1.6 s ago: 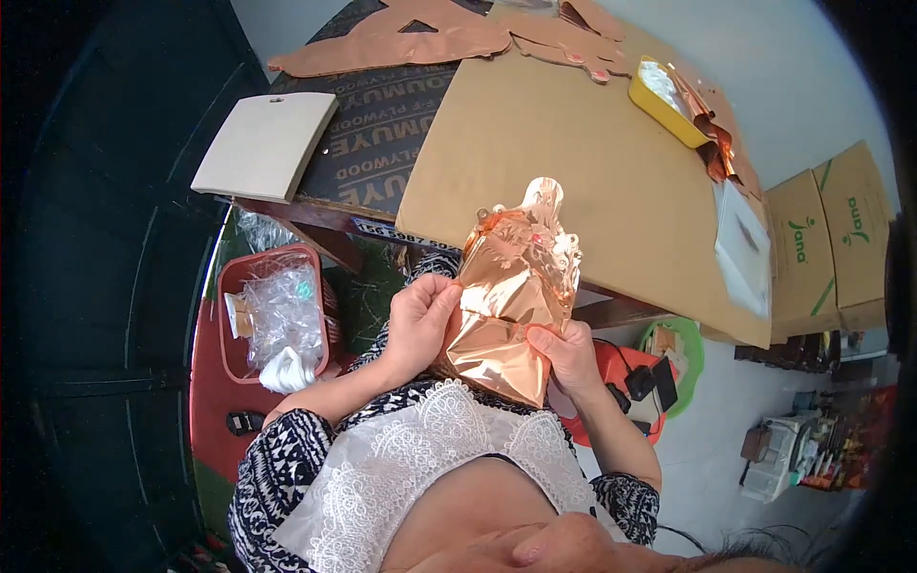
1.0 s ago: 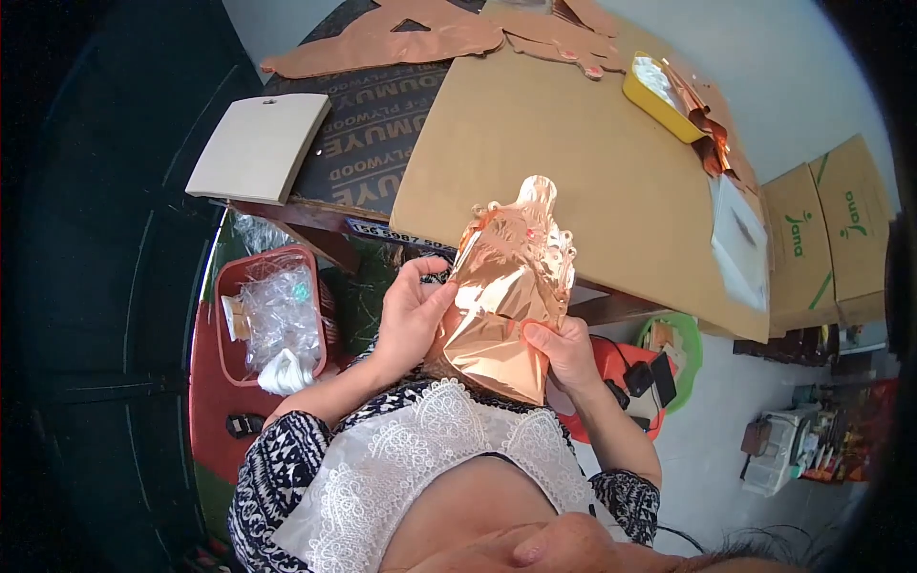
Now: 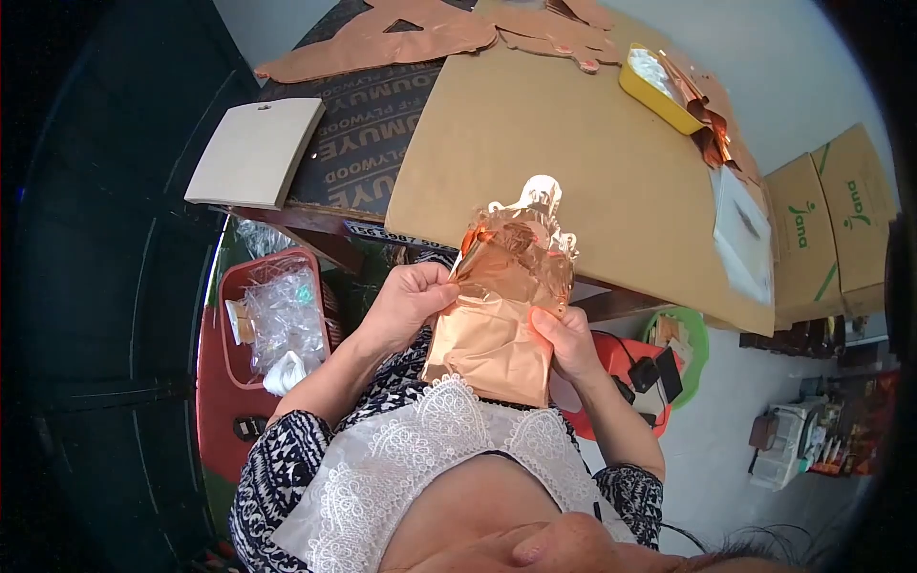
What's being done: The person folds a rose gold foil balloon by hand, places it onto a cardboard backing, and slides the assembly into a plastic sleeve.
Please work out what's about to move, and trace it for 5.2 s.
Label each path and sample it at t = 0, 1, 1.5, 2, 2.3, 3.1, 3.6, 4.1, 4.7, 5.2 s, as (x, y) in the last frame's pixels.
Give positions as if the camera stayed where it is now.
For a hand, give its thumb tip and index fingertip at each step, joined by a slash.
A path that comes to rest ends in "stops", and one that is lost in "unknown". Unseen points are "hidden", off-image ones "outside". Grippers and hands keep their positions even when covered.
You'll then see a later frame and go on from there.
rose gold foil balloon: (502, 298) (500, 354) (497, 350) (496, 349) (491, 349) (511, 335) (540, 265) (551, 193) (569, 133) (566, 141)
left hand: (457, 289)/(454, 297) (453, 298)/(468, 309) (447, 296)/(463, 309) (442, 296)/(461, 311) (439, 296)/(457, 308) (483, 281)/(482, 290) (511, 213)/(521, 215) (533, 170)/(543, 159) (559, 124)/(566, 114) (552, 133)/(561, 125)
right hand: (537, 310)/(539, 336) (551, 335)/(544, 340) (548, 326)/(546, 329) (557, 313)/(549, 321) (539, 321)/(539, 325) (569, 300)/(550, 292) (606, 239)/(587, 235) (619, 173)/(610, 160) (578, 180)/(587, 171) (586, 166)/(599, 155)

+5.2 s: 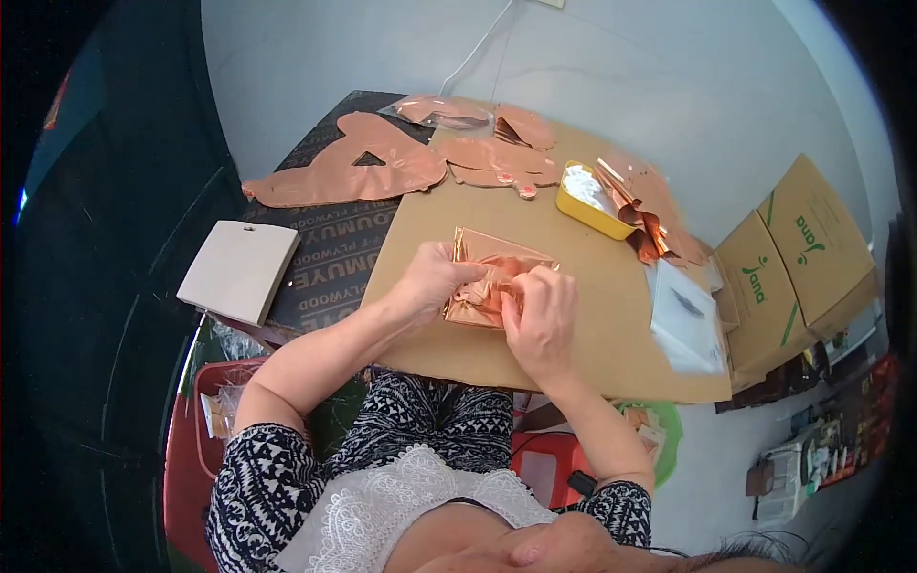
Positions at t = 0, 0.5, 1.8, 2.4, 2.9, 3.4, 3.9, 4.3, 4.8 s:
rose gold foil balloon: (496, 276) (495, 286) (564, 326) (567, 329) (577, 330) stops
cardboard backing card: (238, 269) (238, 269) (238, 269) (253, 276) (251, 281) (255, 289) (248, 302) (248, 301) (266, 253)
left hand: (485, 270)/(493, 261) (482, 275)/(482, 272) (265, 310)/(248, 296) (235, 233)/(239, 232) (242, 236)/(248, 235) (240, 243)/(244, 240) (289, 299)/(248, 287) (289, 310)/(257, 285) (275, 270)/(265, 278)
right hand: (513, 296)/(522, 286) (504, 326)/(505, 303) (584, 317)/(586, 325) (586, 317)/(593, 330) (598, 321)/(600, 332) (599, 322)/(600, 331) stops

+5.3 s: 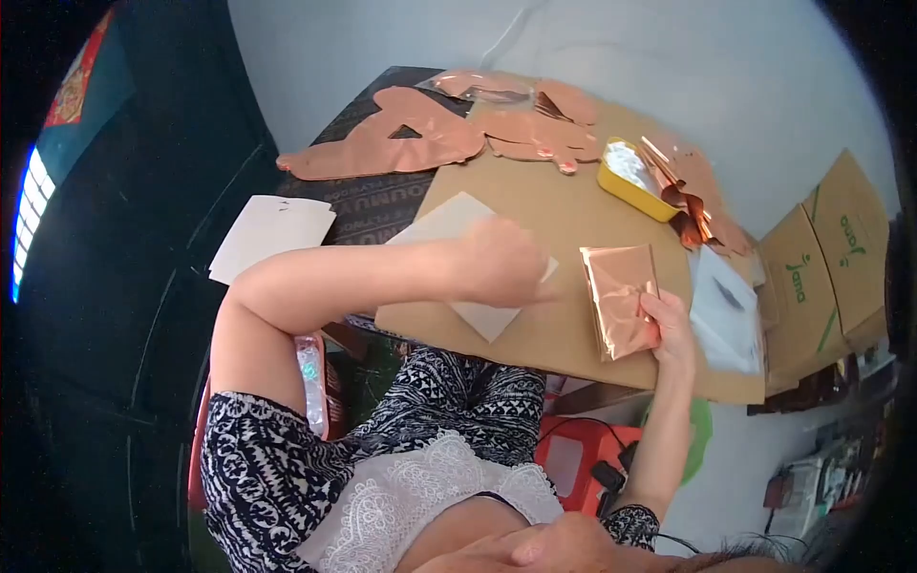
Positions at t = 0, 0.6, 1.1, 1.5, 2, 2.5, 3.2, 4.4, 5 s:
rose gold foil balloon: (620, 299) (629, 298) (610, 289) (573, 286) (564, 290) (560, 291) (550, 290) (526, 280) (534, 281)
cardboard backing card: (470, 265) (510, 275) (542, 296) (544, 295) (546, 293) (533, 311) stops
left hand: (538, 296)/(504, 274) (494, 315)/(504, 259) (562, 245)/(555, 261) (533, 276)/(539, 280) (547, 305)/(545, 223) (545, 323)/(546, 240) (544, 328)/(538, 248) (466, 310)/(476, 296) (492, 308)/(486, 255)
right hand: (644, 293)/(637, 297) (653, 291)/(650, 300) (637, 280)/(632, 285) (590, 267)/(594, 281) (564, 260)/(567, 271) (611, 280)/(619, 251) (546, 317)/(577, 254) (527, 332)/(562, 252) (525, 321)/(549, 263)

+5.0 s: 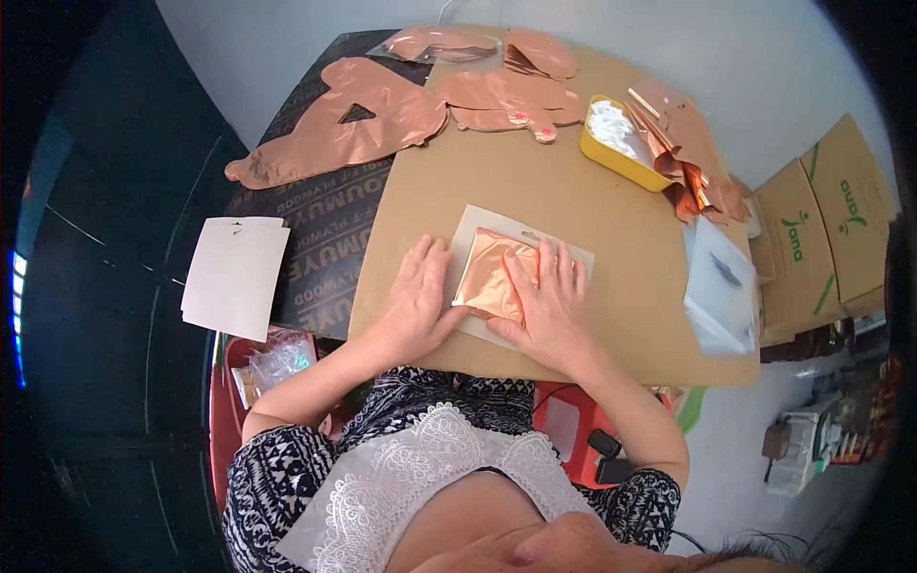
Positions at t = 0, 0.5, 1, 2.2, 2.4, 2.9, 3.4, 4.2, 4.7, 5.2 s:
rose gold foil balloon: (502, 278) (506, 280) (512, 291) (538, 303) (541, 306) (545, 313) (545, 319) (537, 328) (535, 333) (535, 346)
cardboard backing card: (514, 281) (514, 281) (514, 281) (514, 281) (514, 281) (514, 281) (514, 281) (514, 281) (508, 322) (514, 338)
left hand: (459, 308)/(449, 255) (459, 342)/(458, 274) (503, 342)/(503, 255) (531, 349)/(551, 267) (529, 350)/(551, 272) (528, 358)/(552, 277) (527, 365)/(552, 285) (523, 374)/(547, 294) (524, 378)/(547, 297) (520, 395)/(549, 308)
right hand: (492, 320)/(517, 256) (497, 322)/(522, 260) (508, 333)/(521, 269) (579, 359)/(611, 304) (604, 373)/(619, 344) (564, 419)/(565, 420) (569, 425)/(557, 429) (581, 426)/(563, 438) (513, 419)/(490, 409) (534, 445)/(519, 440)

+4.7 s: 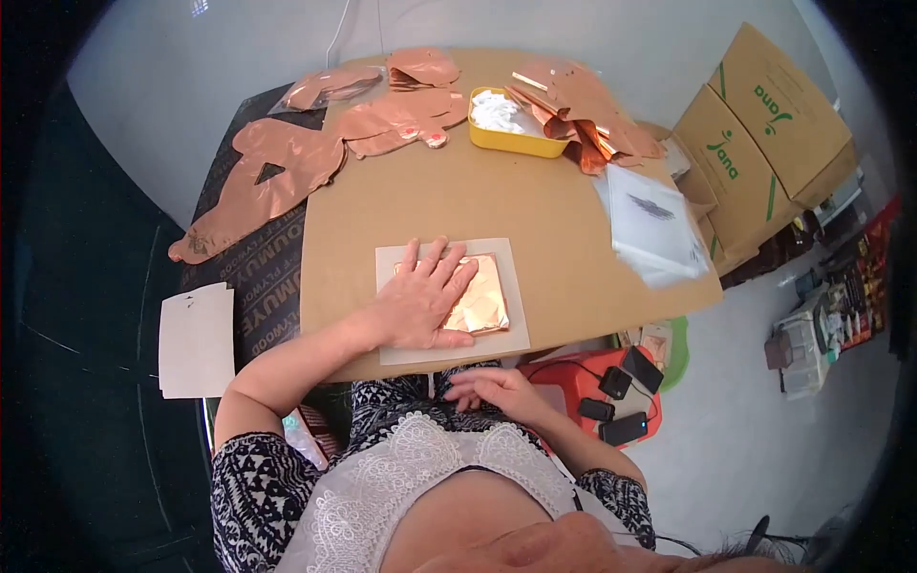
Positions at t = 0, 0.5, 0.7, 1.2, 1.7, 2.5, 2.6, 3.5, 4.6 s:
small white adhesive piece: hidden hidden hidden hidden hidden hidden (478, 98) (533, 293) (511, 320)
right hand: (472, 383)/(452, 382) (495, 400)/(483, 401) (510, 375)/(514, 375) (535, 340)/(531, 345) (532, 137)/(529, 135) (484, 116)/(478, 107) (483, 107)/(481, 97) (546, 333)/(543, 301) (507, 371)/(505, 330)

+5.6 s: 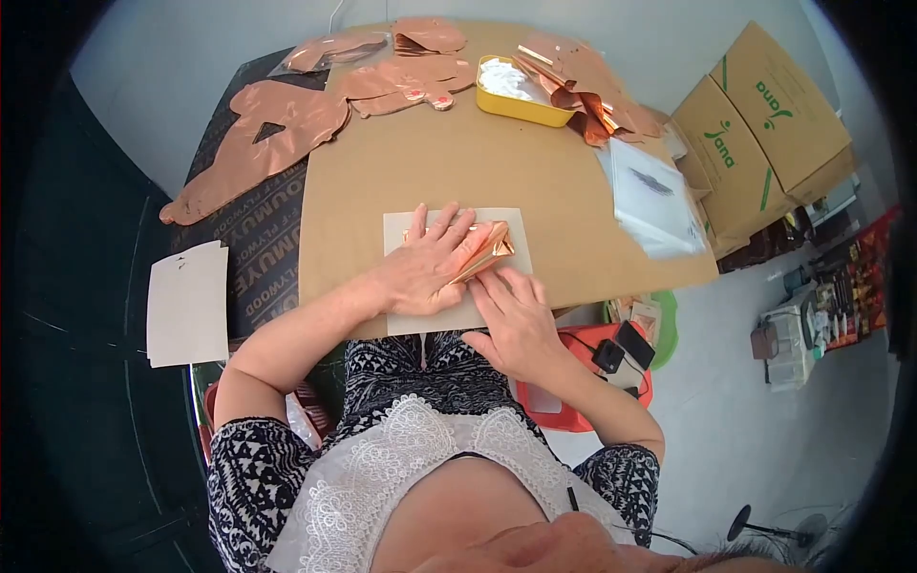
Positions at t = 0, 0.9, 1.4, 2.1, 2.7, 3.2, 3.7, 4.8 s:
rose gold foil balloon: (474, 252) (473, 263) (480, 267) (509, 303) (525, 310) (658, 303) (720, 311) (672, 285)
cardboard backing card: (458, 272) (458, 272) (458, 272) (489, 309) (515, 311) (656, 300) (718, 304) (666, 281)
clear plastic sleeve: (653, 198) (653, 198) (653, 198) (653, 198) (653, 198) (653, 198) (657, 203) (485, 209)
left hand: (466, 291)/(484, 222) (481, 306)/(496, 250) (479, 294)/(494, 250) (503, 327)/(527, 284) (503, 324)/(511, 253) (585, 210)/(586, 188) (637, 211)/(641, 195) (452, 262)/(447, 245)
right hand: (469, 335)/(480, 286) (482, 341)/(500, 274) (528, 370)/(524, 349) (511, 331)/(494, 326) (537, 329)/(513, 322) (665, 333)/(648, 318) (718, 343)/(712, 323) (677, 319)/(668, 294)

